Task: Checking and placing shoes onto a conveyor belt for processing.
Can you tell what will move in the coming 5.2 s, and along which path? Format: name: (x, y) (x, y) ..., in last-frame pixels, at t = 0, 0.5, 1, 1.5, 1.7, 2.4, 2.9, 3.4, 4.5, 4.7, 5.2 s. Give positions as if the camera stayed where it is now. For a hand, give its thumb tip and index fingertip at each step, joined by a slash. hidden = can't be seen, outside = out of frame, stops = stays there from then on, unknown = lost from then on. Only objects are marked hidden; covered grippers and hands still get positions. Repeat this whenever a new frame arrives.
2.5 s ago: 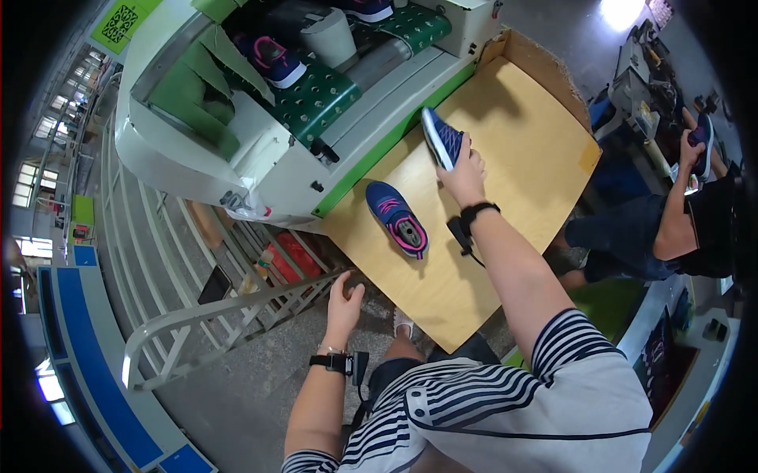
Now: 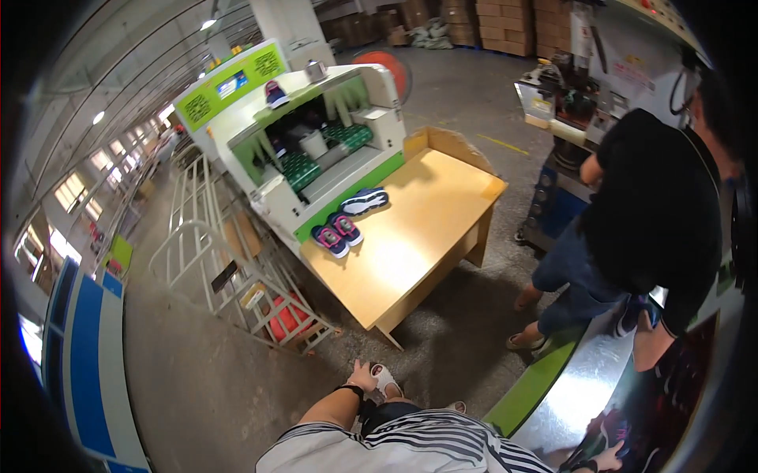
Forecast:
navy sneaker with pink trim: (608, 434) (439, 360) (418, 341) (421, 334) (429, 322) (396, 319) (373, 295) (374, 289) (376, 282) (367, 274) (376, 290)
left hand: (378, 379)/(368, 363) (443, 339)/(449, 333) (416, 323)/(418, 328) (414, 320)/(429, 321) (416, 317)/(432, 312) (383, 314)/(388, 300) (349, 298)/(357, 292) (355, 292)/(360, 279) (369, 299)/(367, 270) (368, 294)/(361, 269) (360, 298)/(369, 282)
right hand: (639, 411)/(631, 427) (451, 345)/(452, 328) (419, 356)/(432, 339) (428, 357)/(428, 325) (445, 339)/(427, 310) (425, 337)/(404, 310) (383, 303)/(379, 272) (383, 299)/(382, 270) (388, 281)/(391, 279) (384, 269)/(386, 264) (398, 287)/(400, 279)

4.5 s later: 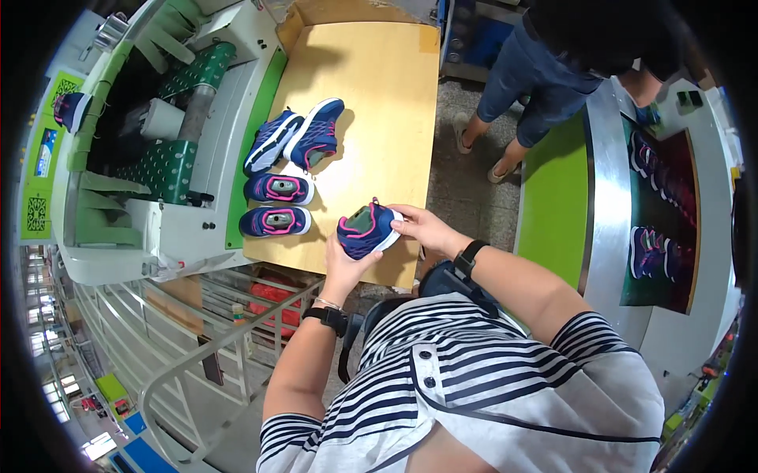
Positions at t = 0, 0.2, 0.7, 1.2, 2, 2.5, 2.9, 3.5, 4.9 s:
navy sneaker with pink trim: (368, 229) (357, 233) (377, 241) (377, 245) (355, 234) (360, 233) (358, 235) (263, 255) hidden
navy sneaker with pink trim: hidden hidden hidden (382, 142) (382, 142) (397, 139) (371, 151) (340, 194) (359, 196)
left hand: (374, 253)/(342, 222) (375, 252)/(339, 228) (368, 263)/(366, 238) (355, 239)/(348, 233) (331, 241)/(306, 232) (398, 243)/(339, 230) (383, 259)/(342, 238) (266, 277)/(247, 265) (403, 200)/(348, 199)
right hand: (390, 221)/(381, 213) (382, 215)/(371, 203) (400, 218)/(391, 205) (381, 230)/(381, 223) (374, 191)/(367, 165) (435, 121)/(401, 118) (401, 176)/(373, 135) (294, 200)/(274, 179) (309, 189)/(296, 175)

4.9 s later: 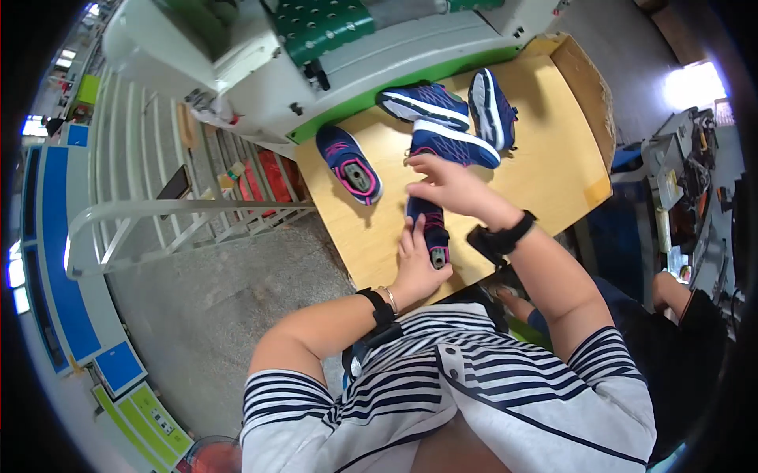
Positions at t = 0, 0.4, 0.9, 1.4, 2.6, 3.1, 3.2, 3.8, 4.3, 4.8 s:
navy sneaker with pink trim: (348, 164) (373, 168) outside outside hidden hidden hidden hidden hidden hidden
navy sneaker with pink trim: (424, 105) (424, 105) (424, 105) (424, 105) (424, 105) (424, 105) (424, 105) (407, 158) (382, 185) (353, 217)
navy sneaker with pink trim: (454, 145) (454, 145) (454, 145) (468, 151) (403, 203) outside outside outside stops
navy sneaker with pink trim: (429, 232) (383, 282) outside outside outside outside outside outside hidden hidden
navy sneaker with pink trim: (491, 110) (491, 110) (491, 110) (490, 113) (453, 199) outside outside outside stops
navy sneaker with pink trim: hidden hidden hidden hidden (505, 112) (505, 112) (505, 112) (520, 111) (395, 189) (391, 201)
left hand: (447, 266)/(417, 218) (370, 287)/(376, 254) outside (456, 143)/(455, 117) (411, 213)/(378, 176) outside outside (419, 176)/(421, 146) (359, 199)/(325, 169) (379, 244)/(348, 209)
right hand: (409, 191)/(410, 161) (394, 156)/(390, 129) outside (491, 142)/(512, 113) (459, 224)/(481, 184) outside outside (516, 134)/(535, 117) (414, 204)/(423, 151) (404, 227)/(408, 186)

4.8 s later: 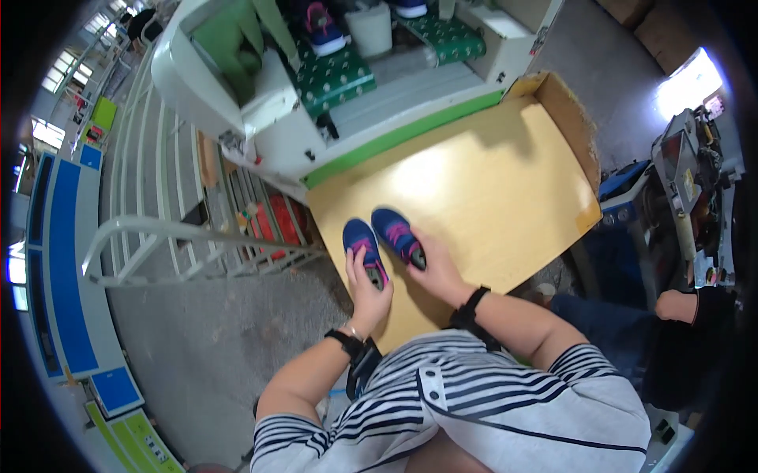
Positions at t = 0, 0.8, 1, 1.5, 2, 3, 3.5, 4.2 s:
navy sneaker with pink trim: (365, 253) (359, 30) (359, 30) (359, 30) (359, 30) hidden hidden hidden
navy sneaker with pink trim: (399, 238) outside outside outside outside hidden hidden hidden
navy sneaker with pink trim: hidden hidden hidden (488, 139) (453, 166) (404, 212) stops
left hand: (388, 281)/(360, 248) (371, 116)/(339, 83) (373, 282)/(362, 252) (393, 287)/(368, 253) (390, 291)/(365, 257) unknown
right hand: (411, 264)/(414, 227) (410, 98)/(417, 71) (402, 293)/(386, 267) (446, 162)/(466, 135) (449, 190)/(466, 164) (395, 419)/(394, 418) (369, 409)/(370, 409) (373, 416)/(374, 416)

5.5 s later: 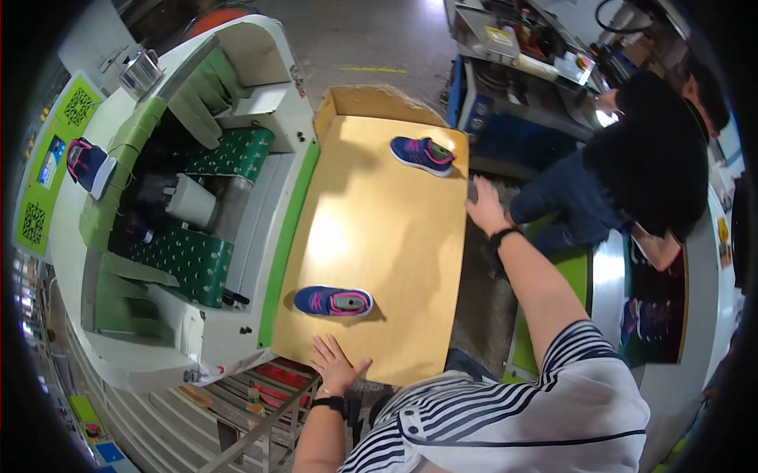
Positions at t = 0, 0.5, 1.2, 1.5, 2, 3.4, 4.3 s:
navy sneaker with pink trim: (333, 302) (333, 302) (177, 240) (164, 231) (164, 231) (164, 231) hidden
navy sneaker with pink trim: (423, 155) (393, 187) (329, 280) (189, 131) (198, 139) (198, 139) hidden
navy sneaker with pink trim: hidden hidden hidden hidden hidden (360, 158) (369, 309)
left hand: (371, 362)/(324, 336) (317, 319)/(320, 314) (186, 260)/(200, 238) (339, 313)/(313, 295) (370, 359)/(327, 325) unknown
right hand: (466, 202)/(476, 177) (400, 188)/(410, 183) (344, 286)/(338, 250) (211, 146)/(199, 111) (398, 333)/(379, 314) (365, 178)/(372, 151) (460, 391)/(463, 393)

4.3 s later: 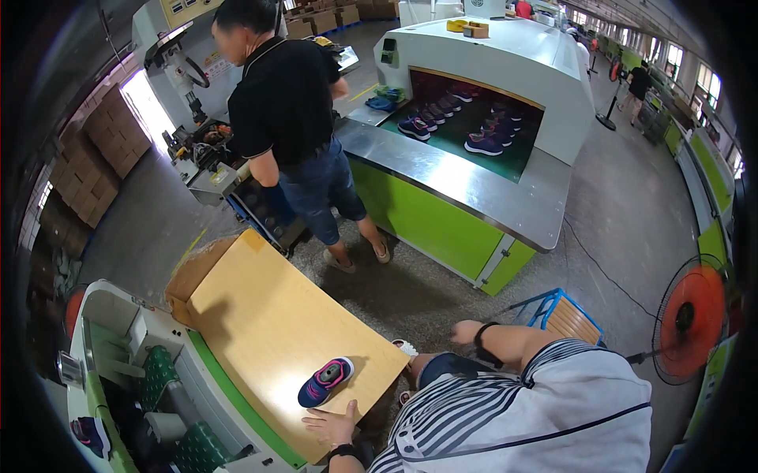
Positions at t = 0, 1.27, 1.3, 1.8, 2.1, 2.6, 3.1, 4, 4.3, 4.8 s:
navy sneaker with pink trim: (326, 381) (330, 386) (333, 383) (305, 290) (151, 354) (136, 395) (136, 395) hidden hidden hidden
navy sneaker with pink trim: hidden (240, 321) (240, 321) (264, 330) (184, 426) (174, 459) (174, 459) hidden hidden hidden
left hand: (356, 404)/(306, 411) (292, 389)/(278, 394) (274, 381)/(264, 387) (269, 331)/(254, 336) (191, 421)/(187, 448) (297, 397)/(265, 406) (327, 408)/(299, 414) (341, 424)/(313, 425) (345, 416)/(315, 417) (268, 385)/(264, 388)
right hand: (452, 341)/(458, 339) (348, 378)/(323, 366) (349, 379)/(326, 366) (314, 293)/(308, 277) (171, 356)/(148, 332) (267, 374)/(245, 363) (388, 372)/(355, 342) (390, 376)/(355, 347) (398, 367)/(367, 335) (392, 379)/(359, 349)

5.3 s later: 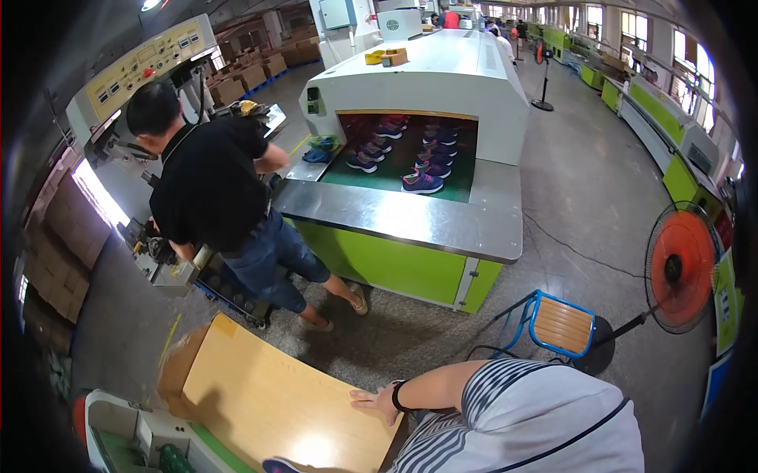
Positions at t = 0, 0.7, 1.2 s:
navy sneaker with pink trim: (281, 466) outside outside
left hand: outside outside (295, 460)/(281, 466)

